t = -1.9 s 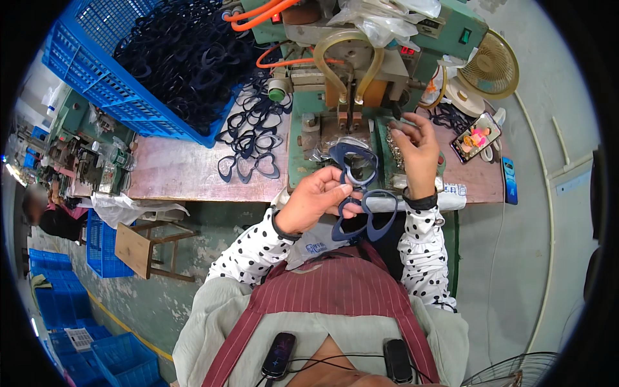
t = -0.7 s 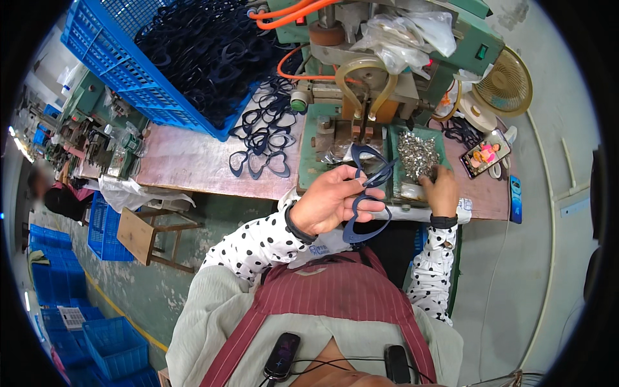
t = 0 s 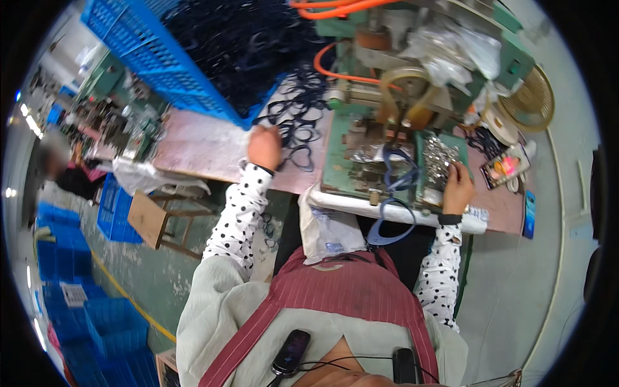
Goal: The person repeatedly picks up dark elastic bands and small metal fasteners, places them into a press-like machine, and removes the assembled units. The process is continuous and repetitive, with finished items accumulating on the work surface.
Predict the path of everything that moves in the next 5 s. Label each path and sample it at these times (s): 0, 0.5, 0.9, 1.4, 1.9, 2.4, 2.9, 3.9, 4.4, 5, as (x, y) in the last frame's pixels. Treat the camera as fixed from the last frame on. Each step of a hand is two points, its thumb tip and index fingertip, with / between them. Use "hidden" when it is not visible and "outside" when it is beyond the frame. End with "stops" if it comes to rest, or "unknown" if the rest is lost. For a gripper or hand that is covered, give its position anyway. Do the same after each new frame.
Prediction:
navy heart-shaped glasses frame: hidden (284, 128) (282, 118) (325, 76) (395, 198) (391, 196) (385, 200) (385, 200) hidden hidden
navy heart-shaped glasses frame: hidden hidden hidden hidden (282, 148) (282, 148) (282, 148) (378, 174) (378, 209) (386, 197)
left hand: (275, 138)/(277, 133) (270, 143)/(287, 131) (280, 124)/(279, 118) (334, 97)/(340, 87) (390, 206)/(413, 197) (389, 203)/(412, 195) (283, 152)/(285, 150) (382, 195)/(399, 186) (385, 210)/(403, 205) (392, 204)/(410, 196)
right hand: (452, 166)/(454, 162) (439, 155)/(440, 149) (407, 148)/(411, 136) (391, 146)/(409, 129) (437, 147)/(449, 137) (440, 173)/(446, 171) (444, 165)/(445, 163) (400, 154)/(410, 139) (395, 145)/(412, 126) (442, 174)/(450, 172)

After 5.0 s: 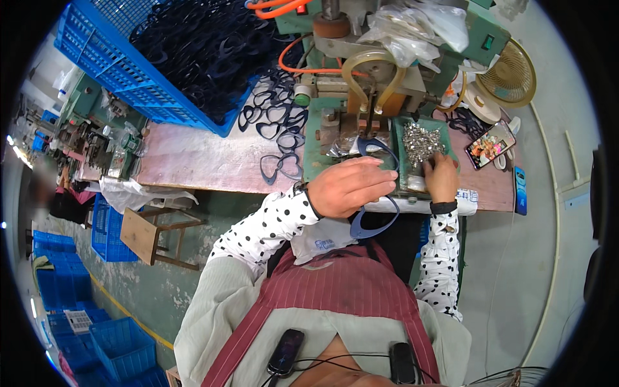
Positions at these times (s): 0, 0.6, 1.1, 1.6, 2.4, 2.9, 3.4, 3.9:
navy heart-shaped glasses frame: (282, 157) (286, 155) (277, 152) (290, 153) (300, 88) (369, 188) (373, 187) (368, 186)
navy heart-shaped glasses frame: hidden hidden (272, 172) (347, 180) (336, 140) (401, 181) (403, 175) (399, 180)
left hand: (374, 195)/(391, 185) (290, 155)/(299, 148) (276, 144)/(275, 138) (290, 155)/(279, 147) (297, 93)/(304, 98) (368, 203)/(383, 199) (371, 197)/(386, 181) (358, 201)/(353, 168)
right hand: (427, 160)/(434, 157) (436, 151)/(439, 149) (431, 147)/(434, 144) (414, 134)/(416, 128) (368, 133)/(387, 116) (429, 135)/(437, 126) (434, 151)/(439, 144) (424, 153)/(428, 154)

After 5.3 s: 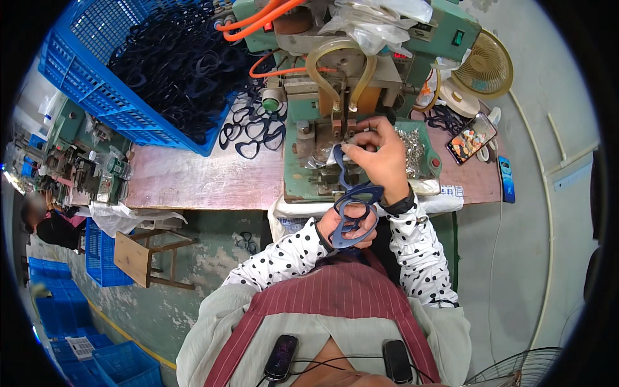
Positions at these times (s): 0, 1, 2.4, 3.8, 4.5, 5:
navy heart-shaped glasses frame: hidden hidden (255, 137) (269, 97) (276, 95) (353, 204)
left hand: (360, 206)/(364, 228) (357, 205)/(368, 186) (255, 128)/(249, 126) (278, 110)/(283, 100) (277, 106)/(284, 97) (352, 206)/(365, 195)
right hand: (345, 147)/(358, 128) (416, 154)/(420, 147) (407, 146)/(407, 144) (345, 144)/(363, 121) (346, 144)/(369, 116) (371, 135)/(386, 114)

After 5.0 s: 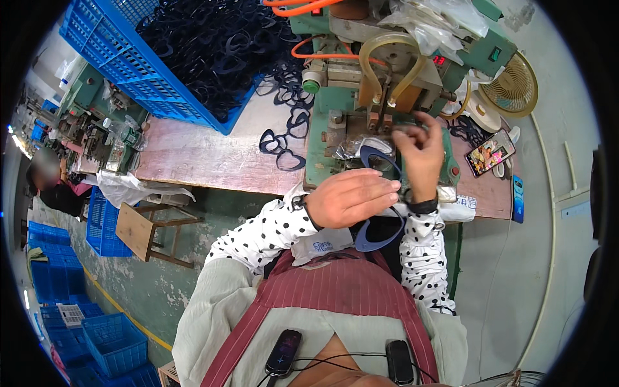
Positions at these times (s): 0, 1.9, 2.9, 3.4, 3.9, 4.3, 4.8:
navy heart-shaped glasses frame: (284, 146) (360, 149) (379, 192) stops
navy heart-shaped glasses frame: (287, 134) (287, 134) (287, 134) (287, 134) (267, 183) (270, 155) (300, 128)
left hand: (375, 202)/(391, 192) (350, 174)/(361, 163) (377, 202)/(396, 192) (326, 178)/(337, 163) (250, 208)/(256, 199) (266, 147)/(264, 146) (293, 135)/(294, 127)
right hand: (400, 135)/(417, 117) (405, 146)/(405, 139) (432, 160)/(442, 149) (427, 157)/(430, 156) (425, 155)/(426, 153) (409, 144)/(408, 136) (379, 147)/(391, 129)

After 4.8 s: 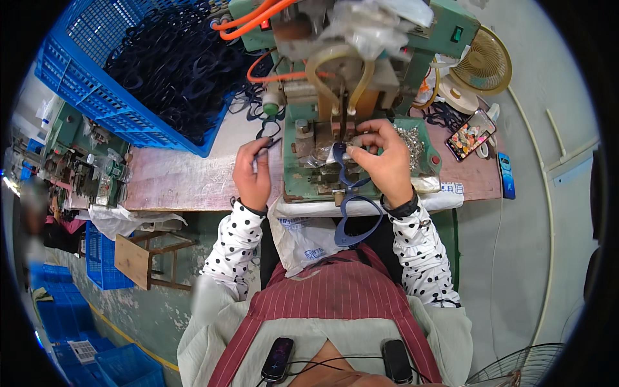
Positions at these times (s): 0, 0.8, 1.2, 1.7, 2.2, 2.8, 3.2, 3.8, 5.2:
navy heart-shaped glasses frame: (267, 143) (351, 195) stops
tangled bunch of navy glasses frames: hidden hidden (178, 70) (201, 50) (216, 66) (238, 100) (243, 121) (229, 117) (229, 117)
left hand: (264, 151)/(264, 143) (356, 203)/(369, 187) (322, 180)/(325, 164) (208, 37)/(196, 43) (226, 51)/(215, 62) (249, 94)/(232, 90) (245, 126)/(248, 116) (203, 143)/(189, 137) (244, 133)/(235, 135)
right hand: (349, 149)/(360, 129) (403, 154)/(411, 144) (409, 155)/(413, 154) (422, 164)/(426, 164) (421, 163)/(423, 164) (408, 150)/(411, 150) (406, 150)/(409, 150) (413, 152)/(413, 149) (416, 149)/(417, 147)

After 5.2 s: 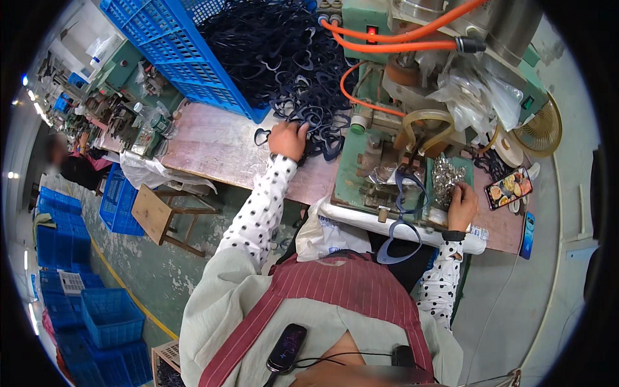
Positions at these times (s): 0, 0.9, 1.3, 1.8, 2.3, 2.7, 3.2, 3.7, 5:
navy heart-shaped glasses frame: (276, 137) (297, 151) (353, 129) (370, 221) (397, 216) (396, 218) (370, 205) stops
navy heart-shaped glasses frame: hidden hidden (383, 177) (395, 222) (416, 223) (418, 221) (403, 247) (402, 242) (352, 126)
left hand: (305, 124)/(295, 124) (301, 153)/(298, 151) (345, 148)/(359, 147) (373, 226)/(384, 225) (397, 223)/(415, 219) (393, 221)/(412, 219) (368, 210)/(391, 227) (392, 232)/(400, 241) (349, 131)/(354, 118)
right hand: (458, 187)/(459, 185) (448, 178)/(450, 173) (407, 170)/(419, 156) (413, 169)/(433, 153) (463, 185)/(472, 179) (442, 193)/(450, 190) (440, 190)/(446, 191) (445, 185)/(448, 184) (404, 171)/(421, 155)

